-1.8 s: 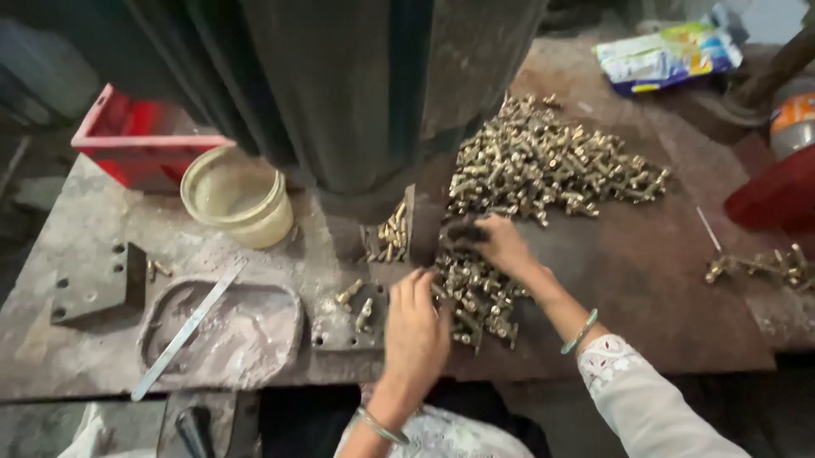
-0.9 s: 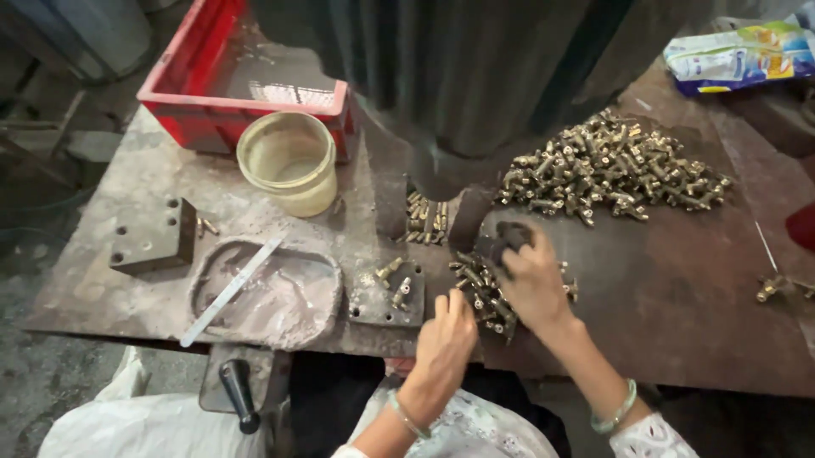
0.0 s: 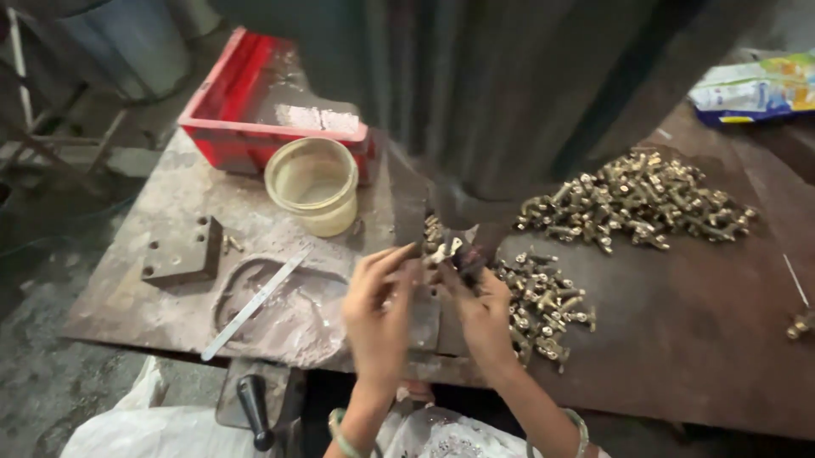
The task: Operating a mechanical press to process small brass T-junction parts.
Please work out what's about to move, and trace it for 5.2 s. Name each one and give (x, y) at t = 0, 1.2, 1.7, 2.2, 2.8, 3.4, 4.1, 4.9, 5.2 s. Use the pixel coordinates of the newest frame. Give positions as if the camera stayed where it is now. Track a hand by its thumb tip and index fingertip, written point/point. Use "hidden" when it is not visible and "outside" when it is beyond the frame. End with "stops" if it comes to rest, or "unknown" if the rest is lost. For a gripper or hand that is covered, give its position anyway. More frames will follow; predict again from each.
brass T-junction part: (404, 290) (404, 290) (404, 290) (404, 290) (404, 290) (404, 290) (404, 290) (394, 339) (408, 354)
brass T-junction part: hidden (468, 353) (439, 328) (416, 308) stops
small brass pin: hidden (477, 334) (477, 334) (475, 332) (410, 329) (338, 326) hidden hidden hidden
left hand: (431, 273)/(423, 246) (467, 360)/(467, 335) (408, 348)/(414, 315) (477, 376)/(479, 366) (342, 352)/(355, 335) (329, 335)/(329, 324) (401, 327)/(390, 316) (393, 349)/(385, 329) (405, 362)/(399, 337)

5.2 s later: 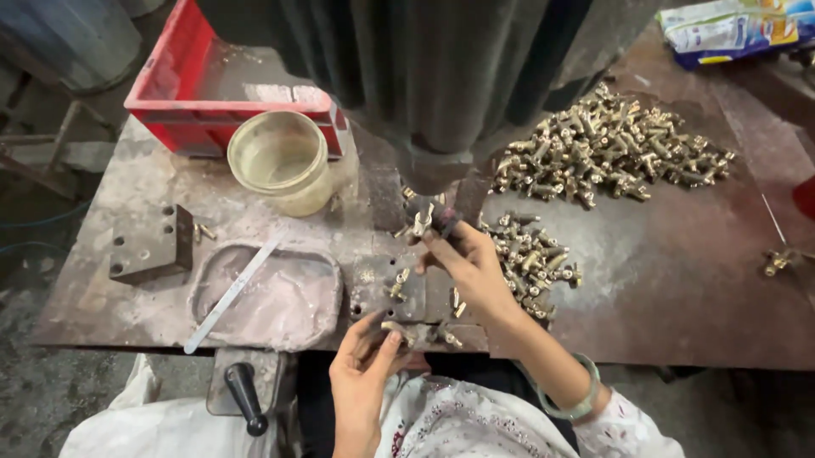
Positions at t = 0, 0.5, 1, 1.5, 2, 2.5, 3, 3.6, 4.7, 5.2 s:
dark cloth-wrapped holding tool: (441, 218) (442, 215) (443, 286) (417, 280) (442, 236) (440, 209) (444, 204) (442, 213) (448, 218) (442, 222)
brass T-junction part: (397, 331) (396, 247) hidden hidden hidden hidden hidden hidden hidden hidden
brass T-junction part: (422, 221) (427, 224) (401, 256) (373, 291) (381, 278) (389, 265) stops
brass T-junction part: (399, 285) (399, 285) (397, 284) (396, 284) (424, 233) (422, 221) (425, 216) (422, 225) stops
brass T-junction part: (448, 337) (448, 337) (448, 337) (448, 337) (448, 337) (451, 327) (456, 313) hidden (401, 292) (401, 292)
small brass pin: hidden hidden hidden hidden hidden (465, 304) (465, 304) (465, 304) (327, 318) (386, 312)
left hand: (394, 339)/(386, 315) (384, 262)/(350, 224) (402, 278)/(395, 257) (379, 295)/(370, 276) (428, 249)/(410, 218) (446, 357)/(457, 341) (450, 318)/(452, 295) (413, 309)/(418, 288) (316, 332)/(316, 320) (388, 324)/(381, 313)
right hand: (431, 239)/(422, 240) (435, 241)/(426, 241) (431, 303)/(429, 293) (428, 304)/(420, 282) (427, 261)/(415, 248) (433, 233)/(419, 228) (435, 232)/(418, 226) (435, 233)/(417, 224) (437, 243)/(424, 237) (432, 239)/(421, 236)

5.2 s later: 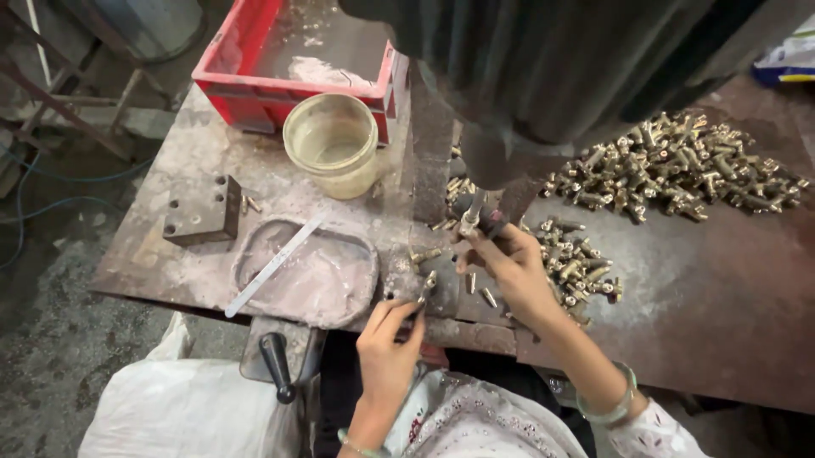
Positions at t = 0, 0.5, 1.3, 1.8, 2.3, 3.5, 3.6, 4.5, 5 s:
dark cloth-wrapped holding tool: (489, 218) (491, 220) (493, 211) (496, 230) (474, 346) (484, 202) (490, 202) (490, 214) (488, 215)
brass T-junction part: (424, 257) (434, 257) (422, 296) hidden hidden hidden hidden hidden hidden
brass T-junction part: (470, 220) (470, 221) (472, 212) (449, 239) (427, 266) stops
brass T-junction part: (429, 284) (429, 284) (429, 284) (429, 284) (429, 284) (462, 210) (468, 212) (464, 224) (464, 222)
small brass pin: (488, 298) (488, 298) (488, 298) (488, 298) (488, 298) (488, 298) (488, 298) (488, 298) (453, 299)
left hand: (421, 313)/(416, 301) (420, 268)/(424, 244) (425, 306)/(413, 279) (461, 251)/(478, 219) (420, 377)/(430, 361) (511, 272)/(517, 261) (519, 265)/(526, 253) (445, 338)/(472, 292) (495, 312)/(496, 304)
right hand: (476, 233)/(465, 229) (476, 236)/(465, 234) (476, 232)/(464, 232) (487, 244)/(474, 229) (487, 361)/(488, 349) (484, 226)/(474, 228) (486, 227)/(479, 230) (487, 227)/(477, 231) (479, 238)/(461, 230)

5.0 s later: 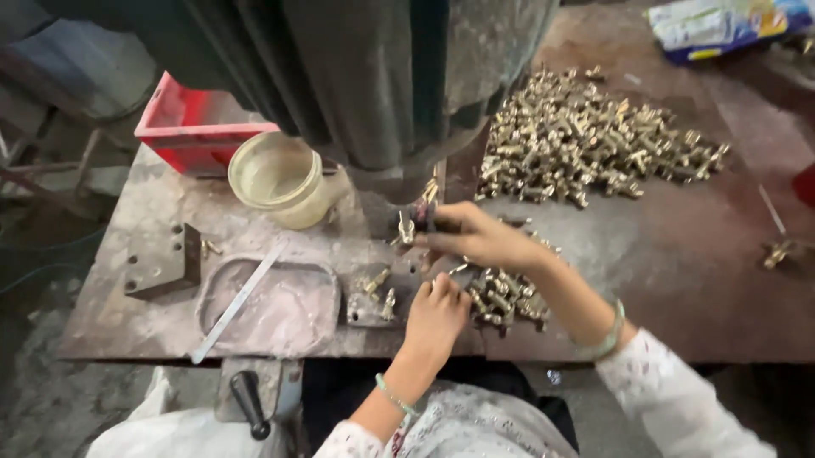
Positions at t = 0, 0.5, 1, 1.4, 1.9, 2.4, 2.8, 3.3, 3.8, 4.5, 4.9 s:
dark cloth-wrapped holding tool: (422, 219) (428, 222) (428, 221) (452, 213) (463, 245) (431, 273) (429, 229) (389, 220) (384, 204) (385, 215) (390, 222)
brass T-junction part: (406, 229) (414, 230) (416, 229) (415, 240) (414, 254) (414, 269) (410, 229) (419, 221) (414, 225) (409, 224) (418, 228)
small brass pin: (413, 303) (374, 312) (336, 320) (376, 320) hidden hidden hidden hidden hidden hidden hidden
left hand: (456, 310)/(456, 302) (301, 323)/(308, 313) (328, 341)/(326, 326) (377, 332)/(371, 324) (384, 283)/(371, 273) (406, 282)/(396, 262) (392, 254)/(388, 229) (350, 282)/(354, 262) (393, 303)/(388, 282) (381, 286)/(375, 259) (372, 300)/(365, 282)
right hand: (416, 242)/(400, 237) (419, 241)/(408, 238) (420, 246)/(409, 246) (442, 226)/(433, 217) (453, 259)/(452, 244) (418, 289)/(405, 274) (420, 244)/(409, 236) (370, 247)/(371, 238) (392, 204)/(386, 224) (384, 209)/(392, 231) (382, 219)/(391, 254)

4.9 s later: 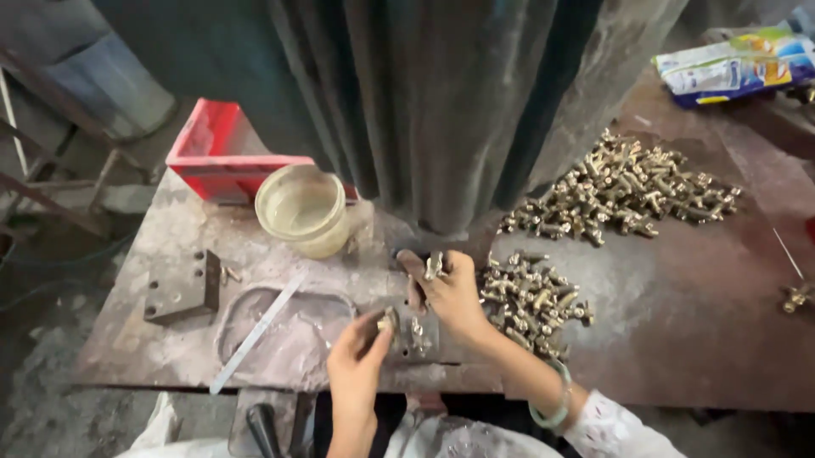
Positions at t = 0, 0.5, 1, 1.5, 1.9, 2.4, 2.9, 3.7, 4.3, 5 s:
dark cloth-wrapped holding tool: (410, 261) (416, 281) (422, 299) (426, 315) (408, 275) (398, 279) (399, 273) stops
brass T-junction part: (386, 323) (423, 270) hidden hidden hidden hidden hidden hidden hidden hidden
brass T-junction part: (436, 266) (417, 286) (398, 307) (378, 328) (379, 320) (380, 313) stops
brass T-junction part: (419, 336) (415, 334) (411, 332) (408, 330) (436, 282) (422, 258) (432, 261) (433, 262) (432, 262) (431, 273)
brass T-junction part: hidden hidden hidden hidden hidden hidden (484, 285) (427, 346) (421, 362) (405, 338)
left hand: (387, 337)/(380, 319) (411, 294)/(394, 264) (432, 348)/(422, 325) (383, 324)/(373, 308) (432, 311)/(411, 276) (486, 360)/(490, 326) (499, 289)/(488, 268) (418, 350)/(405, 320) (429, 370)/(427, 351) (477, 330)/(478, 314)
right hand: (403, 258)/(410, 292) (408, 267)/(404, 262) (446, 344)/(428, 335) (427, 347)/(418, 333) (416, 296)/(412, 295) (400, 259)/(402, 261) (411, 249)/(409, 244) (396, 274)/(399, 287) (395, 277)/(403, 294) (392, 284)/(393, 288)

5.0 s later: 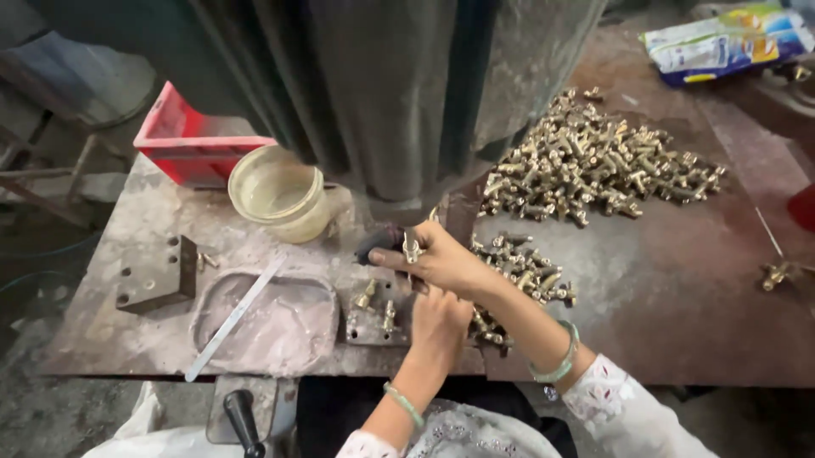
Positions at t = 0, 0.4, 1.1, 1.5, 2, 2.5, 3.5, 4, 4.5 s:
dark cloth-wrapped holding tool: (379, 243) (391, 224) (381, 223) (382, 231) (385, 228) (381, 226) (394, 287) (419, 297) (444, 252)
brass T-junction part: (411, 247) (419, 241) (408, 244) (408, 248) (410, 244) (412, 241) (379, 272) (363, 288) hidden
brass T-junction part: (388, 318) (388, 318) (388, 318) (388, 318) (388, 318) (388, 318) hidden hidden (420, 248)
small brass pin: hidden hidden (333, 337) (371, 331) hidden hidden hidden hidden hidden
left hand: (462, 306)/(464, 291) (315, 344)/(314, 326) (329, 351)/(327, 343) (374, 349)/(366, 338) (368, 309)/(351, 293) (367, 318)/(355, 290) (413, 331)/(402, 310) (333, 299)/(329, 271) (416, 264)/(405, 239)
right hand: (372, 259)/(374, 263) (384, 228)/(387, 245) (384, 232)/(387, 253) (374, 242)/(382, 261) (380, 231)/(392, 261) (382, 229)/(389, 271) (413, 323)/(399, 294) (425, 323)/(420, 306) (429, 273)/(422, 263)

